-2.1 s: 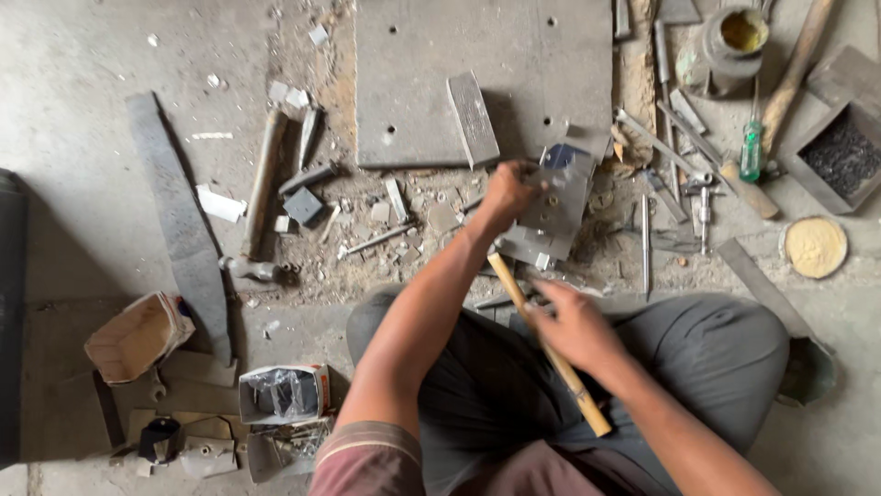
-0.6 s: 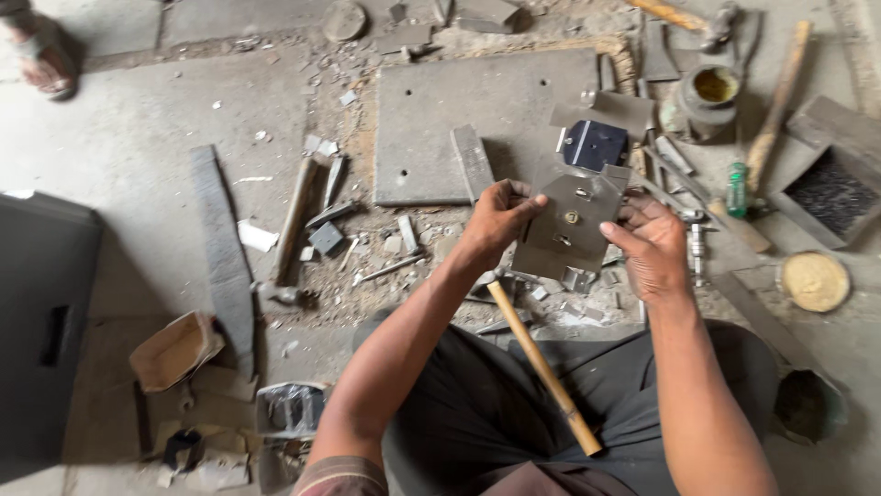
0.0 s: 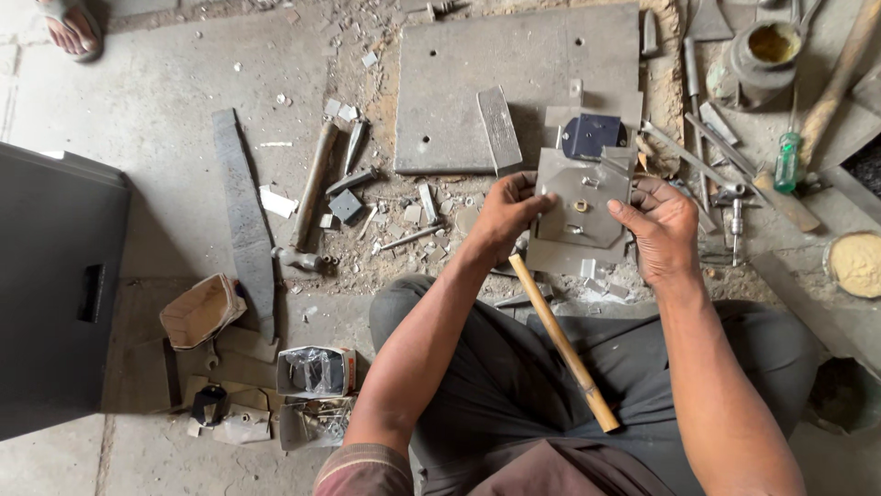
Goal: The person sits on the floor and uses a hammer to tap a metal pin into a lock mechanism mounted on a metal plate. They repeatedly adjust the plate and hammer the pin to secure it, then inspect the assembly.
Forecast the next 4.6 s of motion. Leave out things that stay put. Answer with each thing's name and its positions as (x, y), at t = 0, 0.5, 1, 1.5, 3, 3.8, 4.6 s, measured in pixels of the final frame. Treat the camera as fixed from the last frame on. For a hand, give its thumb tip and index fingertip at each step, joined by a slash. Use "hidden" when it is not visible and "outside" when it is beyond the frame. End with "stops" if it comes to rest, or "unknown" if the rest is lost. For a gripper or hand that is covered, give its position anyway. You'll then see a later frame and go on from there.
metal plate with dark blue lock mechanism: (586, 190) (587, 186) (589, 188) (583, 185) (603, 184) (606, 185) (610, 181)
left hand: (554, 199)/(556, 184) (560, 206)/(560, 177) (557, 207)/(561, 180) (554, 180)/(556, 177) (571, 207)/(573, 175) (573, 212)/(571, 172) (575, 213)/(574, 170)
right hand: (612, 207)/(623, 181) (616, 197)/(624, 177) (614, 199)/(623, 182) (617, 204)/(626, 178) (632, 195)/(646, 174) (633, 191)/(645, 177) (640, 189)/(655, 172)

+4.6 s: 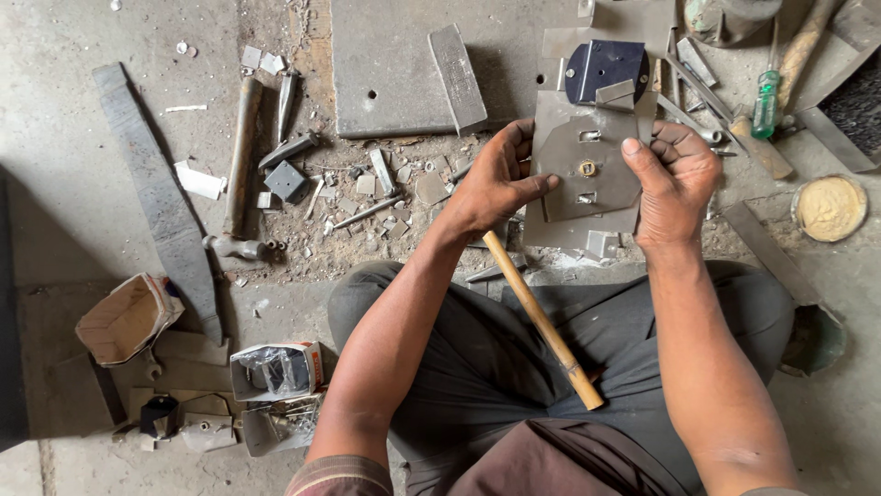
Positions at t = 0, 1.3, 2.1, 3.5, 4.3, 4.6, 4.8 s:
metal plate with dark blue lock mechanism: (593, 139) (562, 124) (559, 109) (565, 104) (537, 107) (535, 95) (536, 88)
left hand: (556, 179)/(551, 127) (533, 131)/(526, 111) (533, 136)/(522, 103) (539, 141)/(530, 97) (517, 113)/(502, 77) (515, 102)/(499, 70) (515, 102)/(501, 72)
right hand: (628, 146)/(643, 125) (594, 128)/(602, 108) (579, 114)/(587, 89) (589, 122)/(597, 100) (614, 120)/(624, 104) (623, 139)/(632, 115) (666, 125)/(694, 93)

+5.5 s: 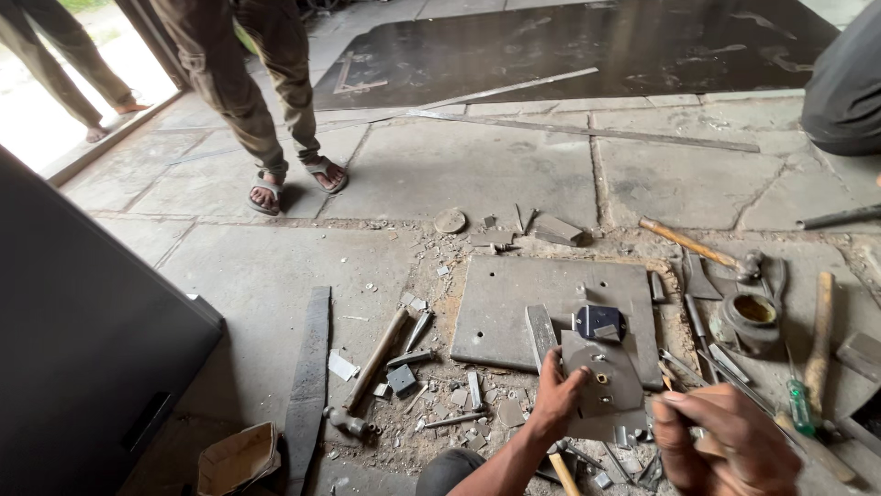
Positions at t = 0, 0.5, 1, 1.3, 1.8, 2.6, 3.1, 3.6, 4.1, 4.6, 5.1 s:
metal plate with dark blue lock mechanism: (602, 365) (595, 366) (595, 354) (597, 349) (594, 358) (590, 369) (634, 401) (645, 397) stops
left hand: (583, 371)/(573, 352) (582, 368)/(570, 348) (585, 373)/(573, 351) (585, 369)/(572, 347) (579, 366)/(565, 347) (576, 376)/(558, 357) (616, 398)/(606, 377) (626, 406)/(615, 381) (627, 409)/(613, 381) (634, 424)/(618, 384) (632, 420)/(616, 383)
right hand: (666, 400)/(674, 383) (636, 387)/(644, 369) (571, 407)/(572, 386) (565, 400)/(575, 393) (596, 414)/(604, 398) (550, 475)/(543, 453) (678, 423)/(670, 415) stops

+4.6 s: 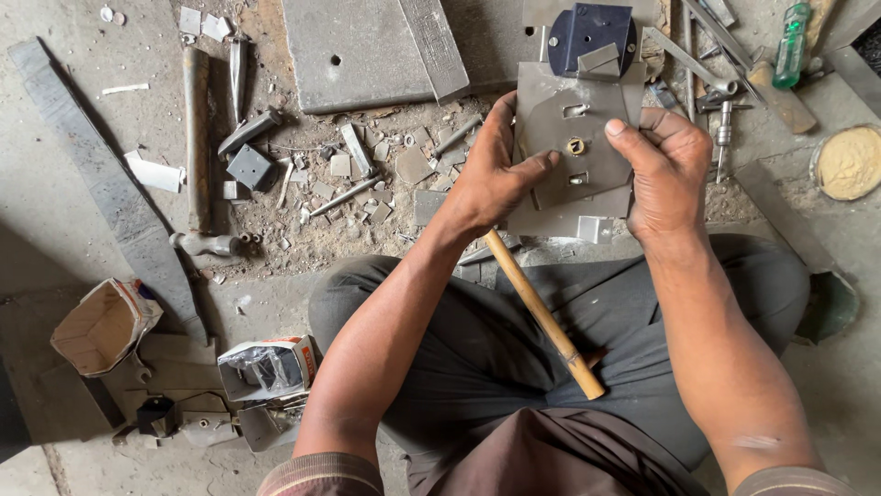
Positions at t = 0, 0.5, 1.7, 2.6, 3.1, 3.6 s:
metal plate with dark blue lock mechanism: (581, 112) (582, 110) (558, 115) (538, 48) (541, 48) (547, 53)
left hand: (558, 156)/(536, 92) (555, 149)/(535, 89) (531, 143)/(507, 89) (505, 105)/(494, 49) (510, 98)/(492, 57) (513, 96)/(500, 58)
right hand: (615, 130)/(617, 119) (612, 133)/(614, 115) (590, 138)/(591, 112) unknown

